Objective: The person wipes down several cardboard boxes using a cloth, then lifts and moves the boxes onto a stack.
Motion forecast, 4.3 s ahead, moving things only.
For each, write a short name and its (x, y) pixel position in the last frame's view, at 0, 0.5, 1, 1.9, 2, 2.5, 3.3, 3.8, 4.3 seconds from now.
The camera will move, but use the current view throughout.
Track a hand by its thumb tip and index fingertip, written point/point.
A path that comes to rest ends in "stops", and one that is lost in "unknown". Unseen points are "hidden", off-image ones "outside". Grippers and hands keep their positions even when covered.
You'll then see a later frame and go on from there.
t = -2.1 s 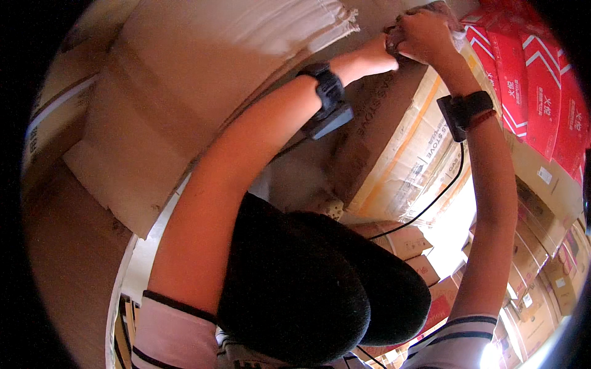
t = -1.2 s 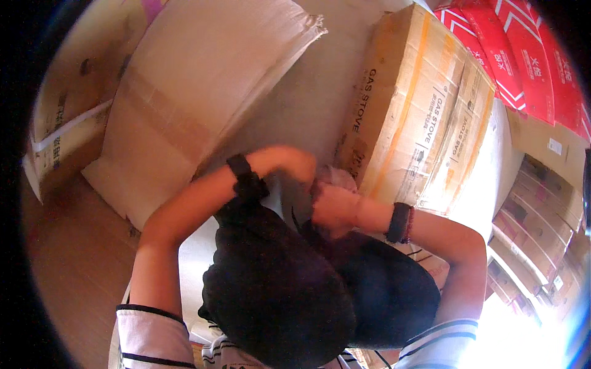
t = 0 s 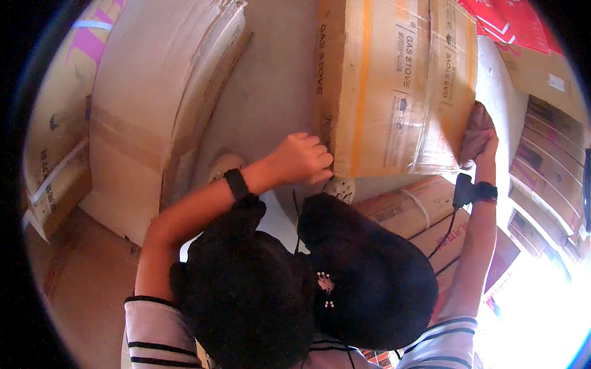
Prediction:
brownish-pink cloth: (476, 133) (479, 142) (483, 142) (377, 151) (398, 155) (436, 169) (463, 135) (460, 144) (491, 81)
gas stove carton with yellow stripes: (399, 85) (410, 108) (414, 161) stops
left hand: (325, 173)/(317, 163) (308, 142)/(293, 150) (328, 189)/(319, 185) (355, 171)/(357, 169) (371, 173)/(376, 168) (385, 180)/(411, 178) (430, 159)/(447, 165) (423, 169)/(432, 165) (507, 78)/(523, 76)
right hand: (487, 127)/(483, 124) (493, 135)/(485, 118) (483, 165)/(489, 146) (383, 186)/(374, 178) (395, 187)/(389, 180) (424, 193)/(426, 188) (468, 127)/(465, 124) (469, 135)/(464, 126) (507, 86)/(501, 82)

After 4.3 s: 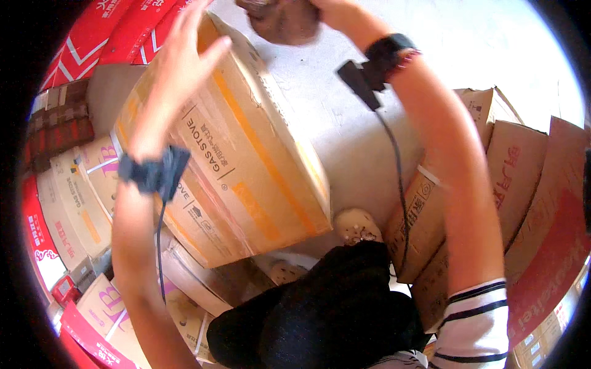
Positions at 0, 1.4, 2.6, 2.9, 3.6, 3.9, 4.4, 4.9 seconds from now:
brownish-pink cloth: (284, 18) (369, 169) (217, 38) (166, 98) (112, 197) (121, 204) (169, 300) hidden
gas stove carton with yellow stripes: (226, 157) (226, 157) (233, 156) (232, 163) (234, 177) (249, 185) (204, 205) (204, 205)
left hand: (233, 33)/outside (345, 214)/(338, 205) (150, 174)/(156, 181) (156, 178)/(159, 185) (158, 183)/(167, 190) (167, 186)/(169, 189) (185, 284)/(186, 263) unknown
right hand: outside (373, 166)/(363, 169) (212, 40)/(214, 44) (158, 108)/(169, 100) (99, 186)/(106, 190) (101, 186)/(105, 194) (118, 283)/(133, 264) unknown

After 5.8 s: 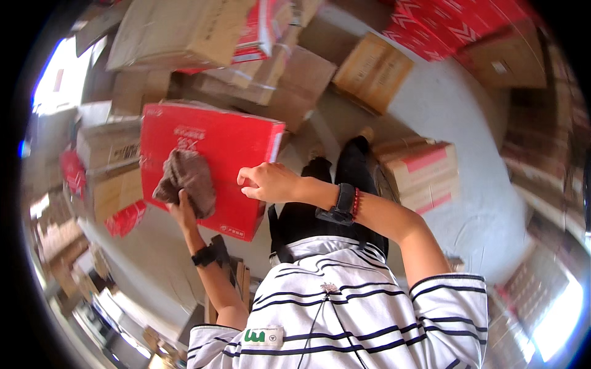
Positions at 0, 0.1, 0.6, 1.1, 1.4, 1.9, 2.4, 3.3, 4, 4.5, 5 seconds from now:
brownish-pink cloth: (187, 182) (184, 178) (209, 168) hidden hidden hidden hidden hidden hidden hidden hidden
brown carton with two red panels: (423, 175) (423, 175) (423, 175) (423, 175) (423, 175) (428, 175) (420, 178) (371, 87) (362, 87) (352, 71) (349, 53)
left hand: (183, 190)/(174, 186) (178, 182)/(161, 182) (196, 120)/(174, 91) (458, 134)/(461, 120) (445, 136)/(434, 131) (445, 138)/(437, 145) (436, 139)/(433, 147) (366, 47)/(364, 54) (366, 36)/(367, 43) (372, 43)/(361, 43) (379, 51)/(375, 43)
right hand: (248, 190)/(245, 180) (269, 176)/(267, 169) (414, 188)/(413, 190) (443, 214)/(439, 217) (441, 208)/(438, 211) (435, 201)/(430, 200) (434, 207)/(428, 204) (428, 98)/(420, 98) (412, 78)/(406, 80) (417, 76)/(408, 79) (416, 84)/(414, 84)

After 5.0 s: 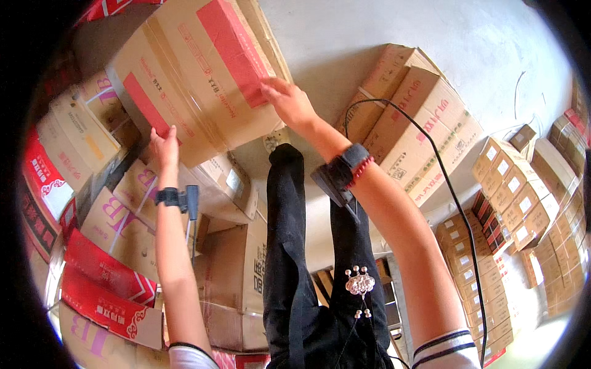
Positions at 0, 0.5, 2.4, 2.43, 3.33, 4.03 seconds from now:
brown carton with two red panels: (199, 81) (267, 46) stops
brown carton with green-lettered tape: hidden (424, 138) (357, 154) (342, 150) (188, 107) (179, 97)
left hand: (176, 122)/(160, 122) (362, 131)/(349, 129) (240, 177)/(262, 158) (204, 177)/(243, 158) (116, 140)/(144, 126) (113, 132)/(134, 123)
right hand: (269, 91)/(271, 82) (438, 188)/(435, 188) (430, 171)/(416, 166) (423, 164)/(408, 159) (253, 33)/(248, 36) (235, 57)/(247, 43)

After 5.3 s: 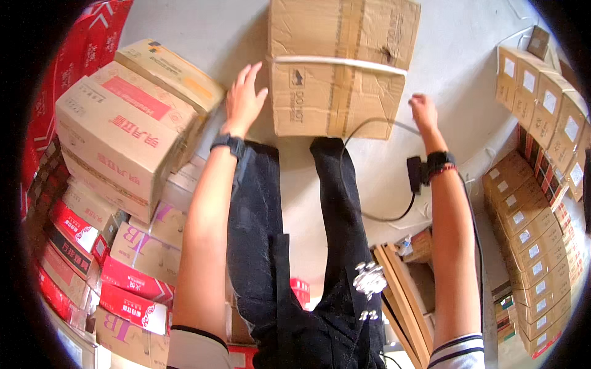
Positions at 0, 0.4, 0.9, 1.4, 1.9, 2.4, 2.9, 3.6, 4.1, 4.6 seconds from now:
worn brown carton with white strap: (340, 66) (343, 69) (343, 70) (339, 75) (317, 99) (305, 150) (212, 261) (141, 187) (150, 171) (148, 153)
left hand: (268, 87)/(262, 63) (312, 71)/(308, 54) (324, 69)/(309, 69) (318, 87)/(300, 89) (277, 138)/(267, 131) (225, 259)/(211, 259) outside (110, 280)/(111, 280) (110, 268)/(111, 265) (103, 260)/(95, 257)
right hand: (410, 100)/(413, 96) (393, 79)/(388, 65) (374, 77)/(385, 79) (371, 86)/(392, 93) (347, 126)/(373, 128) (333, 264)/(384, 266) outside (90, 280)/(101, 287) (85, 262)/(98, 268) (76, 243)/(62, 225)

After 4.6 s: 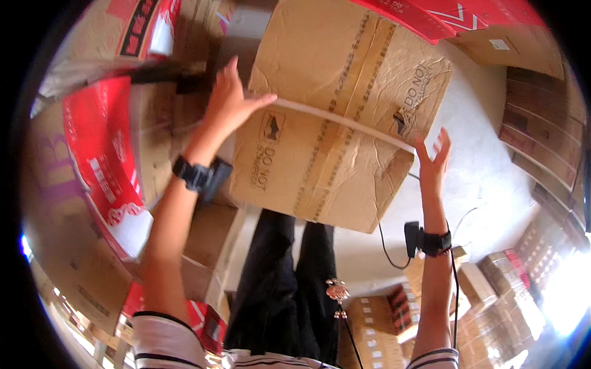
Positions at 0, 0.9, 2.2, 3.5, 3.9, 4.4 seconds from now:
brownish-pink cloth: hidden hidden (177, 356) outside outside (204, 350)
left hand: (275, 95)/(245, 62) (292, 143)/(248, 124) (179, 356)/(166, 353) outside outside/(164, 367) (199, 346)/(192, 338)
right hand: (419, 141)/(437, 132) (402, 166)/(426, 159) (292, 328)/(294, 322) (239, 341)/(240, 327) (231, 341)/(236, 330) (160, 316)/(166, 308)

